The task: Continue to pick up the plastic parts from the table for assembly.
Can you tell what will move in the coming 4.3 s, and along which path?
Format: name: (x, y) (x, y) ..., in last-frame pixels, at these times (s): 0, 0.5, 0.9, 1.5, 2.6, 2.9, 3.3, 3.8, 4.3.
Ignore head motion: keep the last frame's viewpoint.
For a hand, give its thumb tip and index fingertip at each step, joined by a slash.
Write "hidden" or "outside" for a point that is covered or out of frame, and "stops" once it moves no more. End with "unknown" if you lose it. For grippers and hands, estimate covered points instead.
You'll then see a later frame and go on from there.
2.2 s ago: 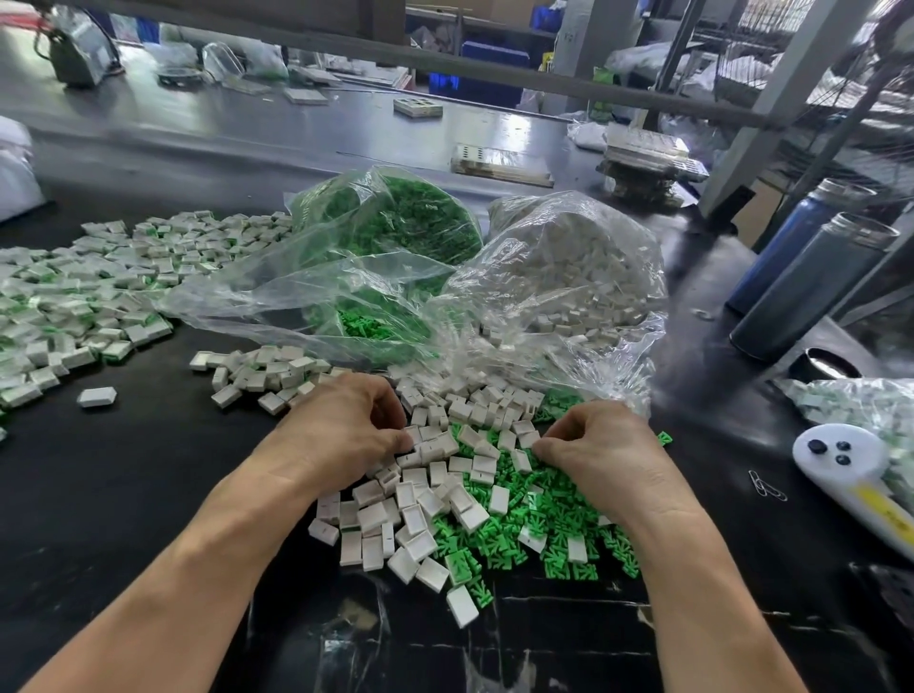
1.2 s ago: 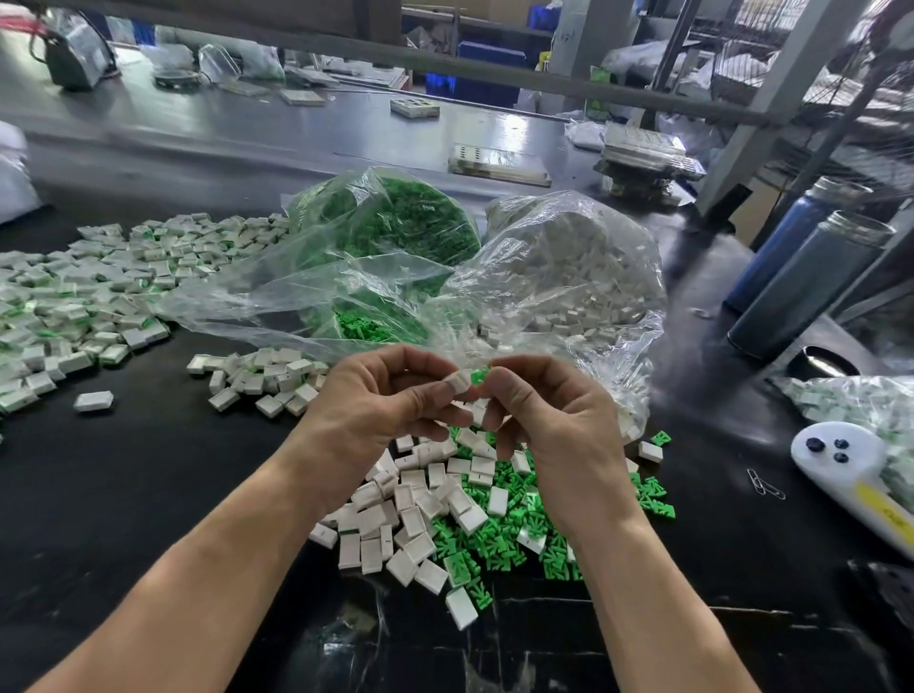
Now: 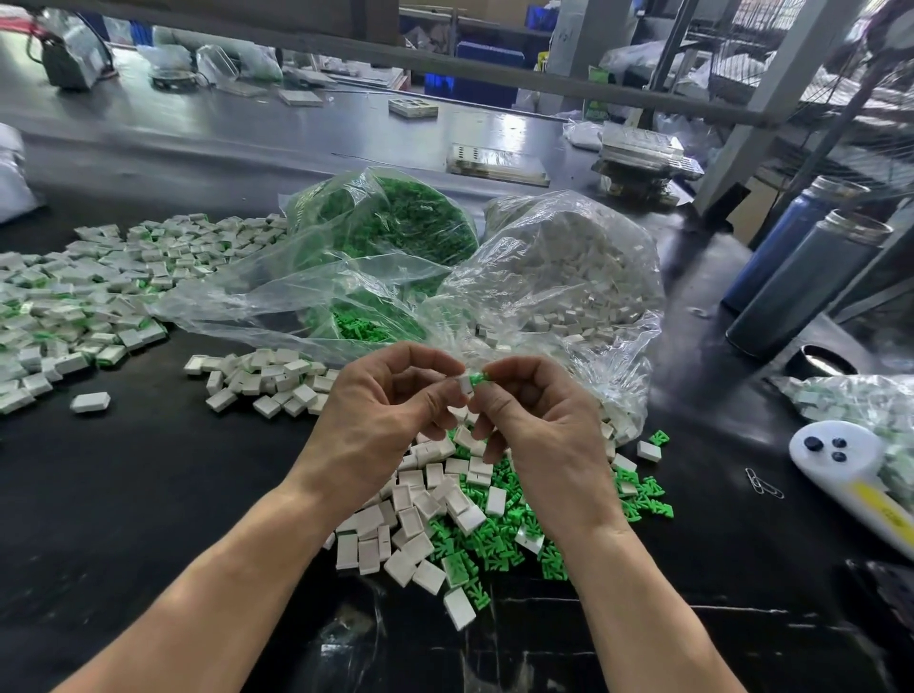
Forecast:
white plastic housing: (463, 384) (450, 375) (455, 378) (457, 382) (453, 387) (451, 393) (455, 397) (455, 385) (499, 401)
green plastic clip: (476, 379) (480, 377) (478, 375) (477, 378) (467, 386) (463, 391) (466, 389) (470, 386) (519, 401)
left hand: (459, 386)/(458, 374) (454, 388)/(459, 363) (457, 390)/(464, 368) (460, 395)/(466, 372) (457, 400)/(459, 378) (454, 403)/(457, 394) (448, 407)/(461, 395) (460, 392)/(462, 383) (511, 412)/(507, 397)
right hand: (481, 390)/(486, 380) (491, 376)/(491, 378) (483, 384)/(486, 366) (480, 390)/(486, 376) (472, 388)/(466, 392) (468, 401)/(465, 402) (467, 410)/(465, 409) (493, 369)/(463, 395) (521, 373)/(477, 394)

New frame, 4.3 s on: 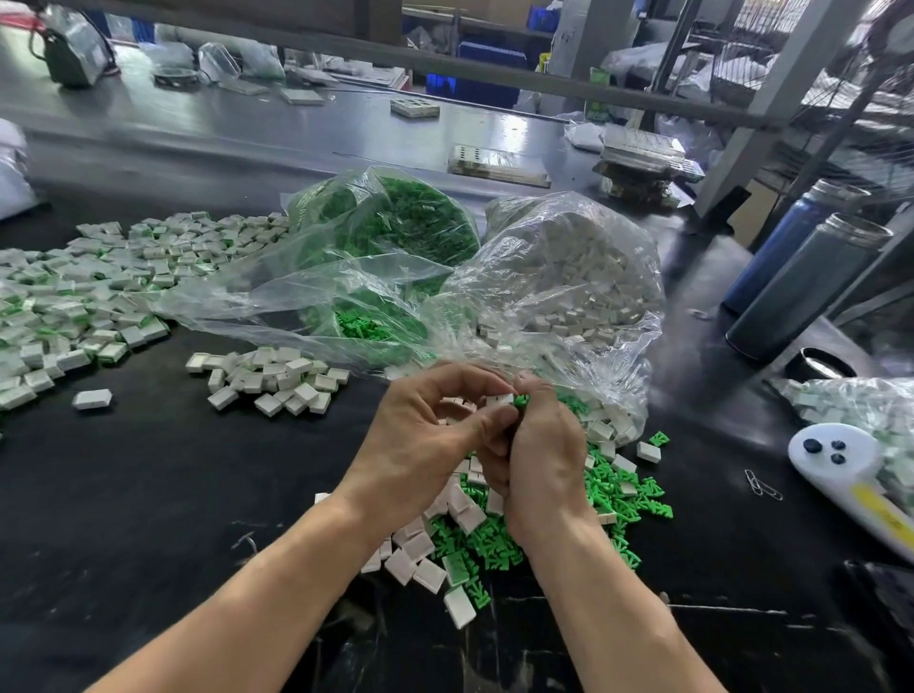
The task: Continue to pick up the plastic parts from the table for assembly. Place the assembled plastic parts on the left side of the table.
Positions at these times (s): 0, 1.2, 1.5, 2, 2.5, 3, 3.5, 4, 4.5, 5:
white plastic housing: (500, 402) (501, 413) (496, 412) (501, 407) (501, 406) (469, 376) (465, 380) (460, 396) (335, 372) (322, 368)
green plastic clip: (520, 402) (512, 415) hidden hidden hidden (482, 373) (475, 377) hidden hidden hidden
left hand: (512, 412)/(508, 398) (503, 429)/(511, 413) (502, 426)/(510, 412) (514, 420)/(516, 409) (514, 415)/(516, 407) (477, 383)/(473, 371) (471, 386)/(469, 372) (477, 404)/(472, 390) (344, 363)/(331, 355) (335, 367)/(316, 357)
right hand: (522, 373)/(478, 394) (522, 367)/(451, 371) (517, 370)/(447, 374) (518, 374)/(464, 381) (514, 368)/(456, 369) (524, 350)/(485, 388) (482, 384)/(478, 385) (479, 388)/(472, 397) (518, 388)/(519, 420) (557, 396)/(555, 416)

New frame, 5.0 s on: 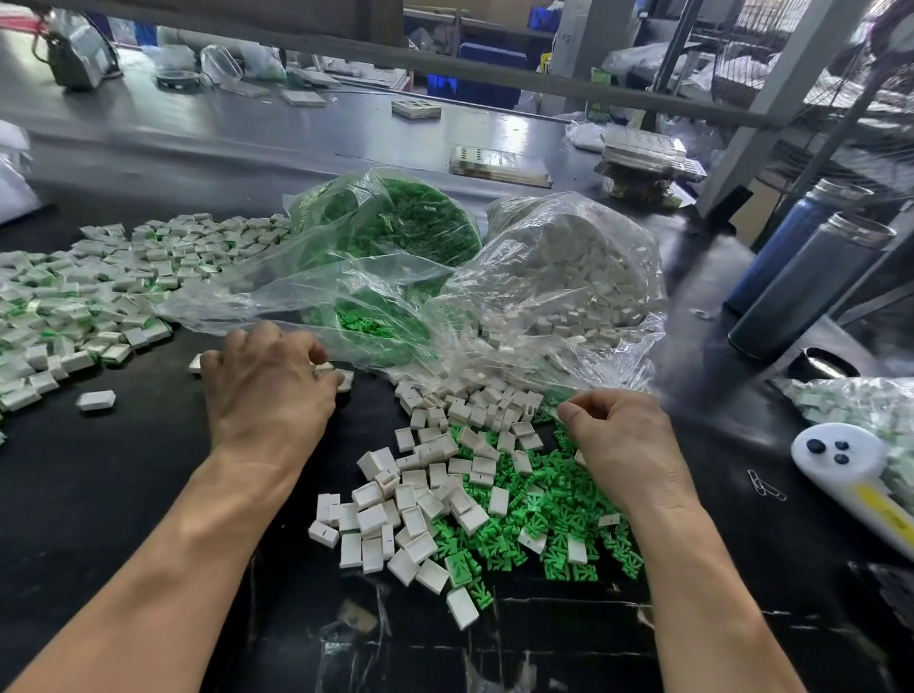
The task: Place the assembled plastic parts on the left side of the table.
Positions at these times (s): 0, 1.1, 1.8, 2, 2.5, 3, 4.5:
white plastic housing: hidden hidden hidden hidden (425, 419) (441, 390) (455, 387)
green plastic clip: hidden hidden hidden hidden hidden (505, 389) (473, 383)
left hand: (337, 368)/(319, 358) (367, 391)/(391, 366) (429, 408)/(415, 403) (428, 412)/(420, 410) (434, 422)/(423, 425) (439, 394)/(445, 381) (472, 402)/(460, 378)
right hand: (559, 397)/(557, 416) (546, 408)/(546, 409) (518, 457)/(534, 458) (518, 455)/(532, 452) (528, 444)/(528, 447) (507, 390)/(507, 384) (479, 394)/(481, 385)

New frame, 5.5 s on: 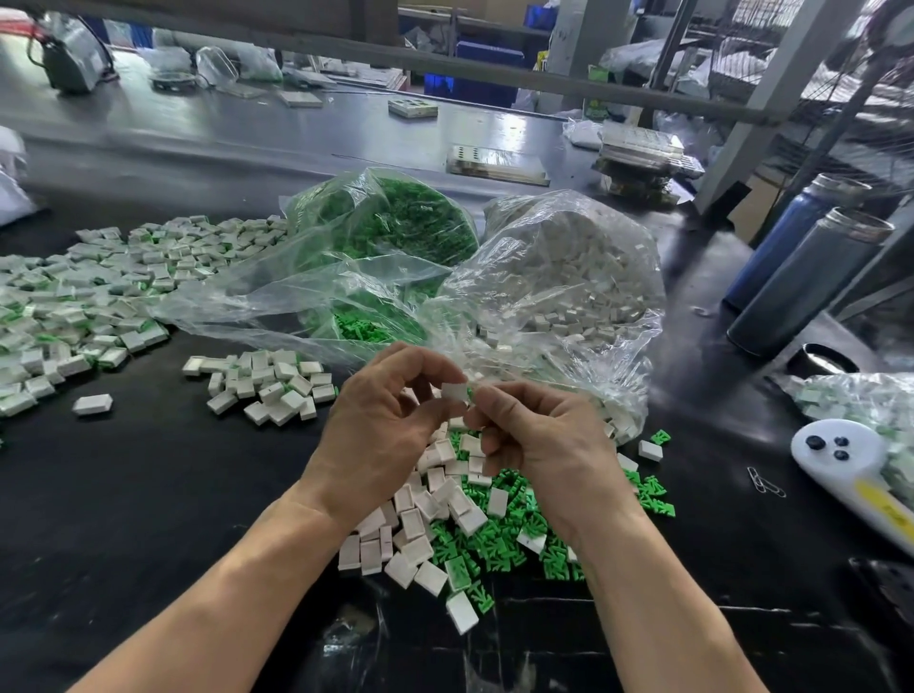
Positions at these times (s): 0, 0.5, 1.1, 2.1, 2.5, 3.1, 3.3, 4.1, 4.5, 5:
white plastic housing: (454, 391) (455, 406) (464, 400) (503, 409) (499, 408) (499, 405) (481, 394) (461, 399) hidden hidden
green plastic clip: (471, 391) (469, 404) hidden hidden hidden hidden (494, 391) hidden hidden hidden
left hand: (464, 401)/(464, 384) (452, 418)/(465, 398) (466, 410)/(474, 391) (515, 421)/(510, 404) (511, 419)/(509, 403) (509, 415)/(508, 401) (494, 402)/(489, 391) (477, 407)/(465, 393) (346, 373)/(336, 368) (334, 376)/(319, 371)
right hand: (478, 396)/(470, 404) (469, 412)/(467, 426) (480, 400)/(472, 413) (515, 367)/(471, 393) (508, 367)/(464, 397) (513, 359)/(455, 383) (525, 346)/(463, 393) (486, 384)/(478, 401) (525, 386)/(526, 412) (559, 394)/(565, 420)

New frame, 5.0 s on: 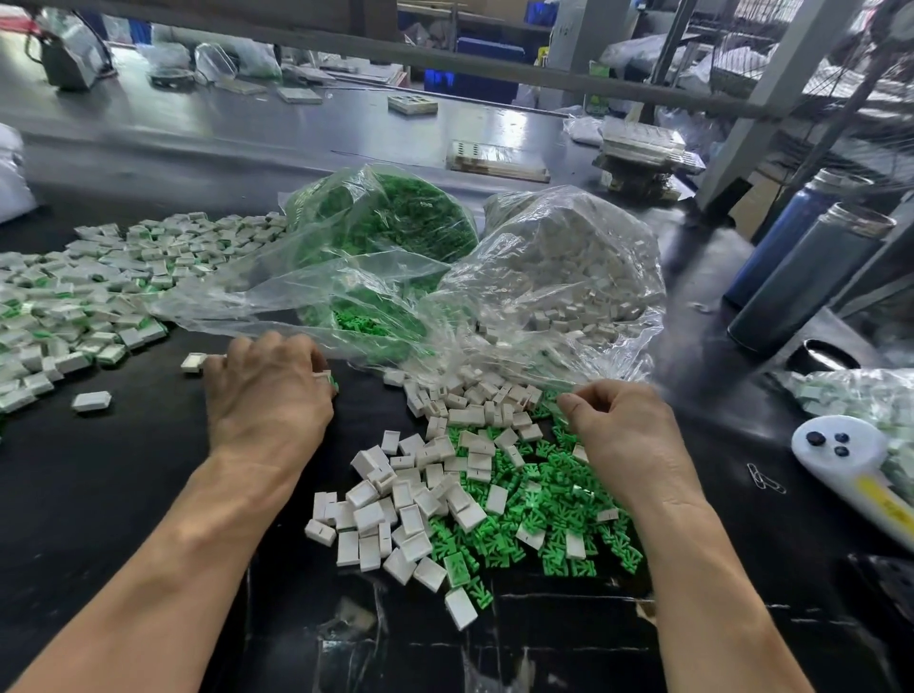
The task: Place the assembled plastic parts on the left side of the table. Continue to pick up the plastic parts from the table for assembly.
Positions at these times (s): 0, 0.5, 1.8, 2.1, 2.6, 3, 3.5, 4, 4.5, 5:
white plastic housing: hidden hidden (411, 398) (417, 388) (451, 386) (456, 390) (457, 393) (455, 389) (461, 403) (464, 410)
green plastic clip: hidden hidden hidden hidden (485, 382) (470, 385) (469, 392) (469, 390) hidden hidden
left hand: (333, 372)/(318, 367) (385, 387)/(391, 364) (420, 398)/(409, 388) (429, 398)/(425, 371) (462, 401)/(465, 371) (469, 402)/(466, 381) (466, 407)/(461, 383) (460, 405)/(463, 379) (458, 413)/(475, 388) (459, 413)/(482, 400)
right hand: (559, 391)/(564, 416) (553, 429)/(557, 431) (523, 438)/(543, 444) (527, 436)/(545, 443) (493, 385)/(498, 373) (480, 387)/(481, 385) (475, 398)/(475, 395) (473, 389)/(471, 399) (471, 405)/(475, 418) (473, 413)/(477, 427)

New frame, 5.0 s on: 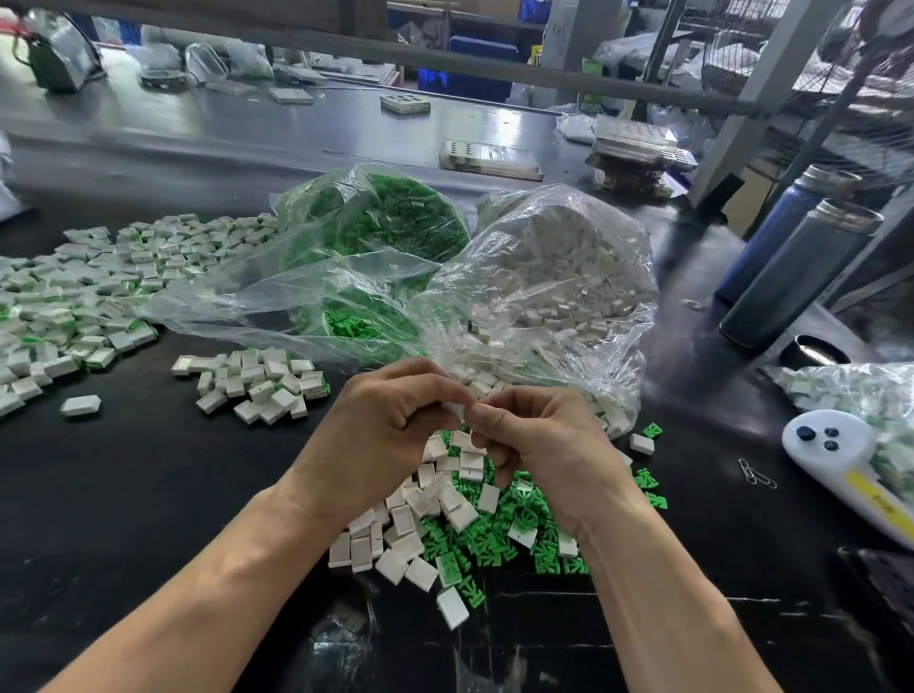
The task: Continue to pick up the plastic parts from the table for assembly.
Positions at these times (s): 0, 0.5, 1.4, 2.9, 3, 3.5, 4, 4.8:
white plastic housing: (456, 410) (452, 398) (478, 390) (480, 398) (477, 392) (445, 381) (454, 386) (358, 369)
green plastic clip: hidden hidden (489, 387) (490, 393) (487, 389) (455, 378) hidden hidden
left hand: (450, 413)/(473, 400) (451, 405)/(466, 388) (482, 397)/(482, 391) (489, 400)/(489, 400) (484, 396)/(483, 395) (447, 387)/(452, 379) (461, 403)/(456, 376) (365, 369)/(354, 362)
right hand: (465, 413)/(468, 427) (466, 400)/(465, 412) (503, 353)/(451, 419) (501, 367)/(436, 391) (506, 357)/(443, 405) (457, 390)/(459, 383) (466, 385)/(469, 395) (508, 367)/(491, 392)

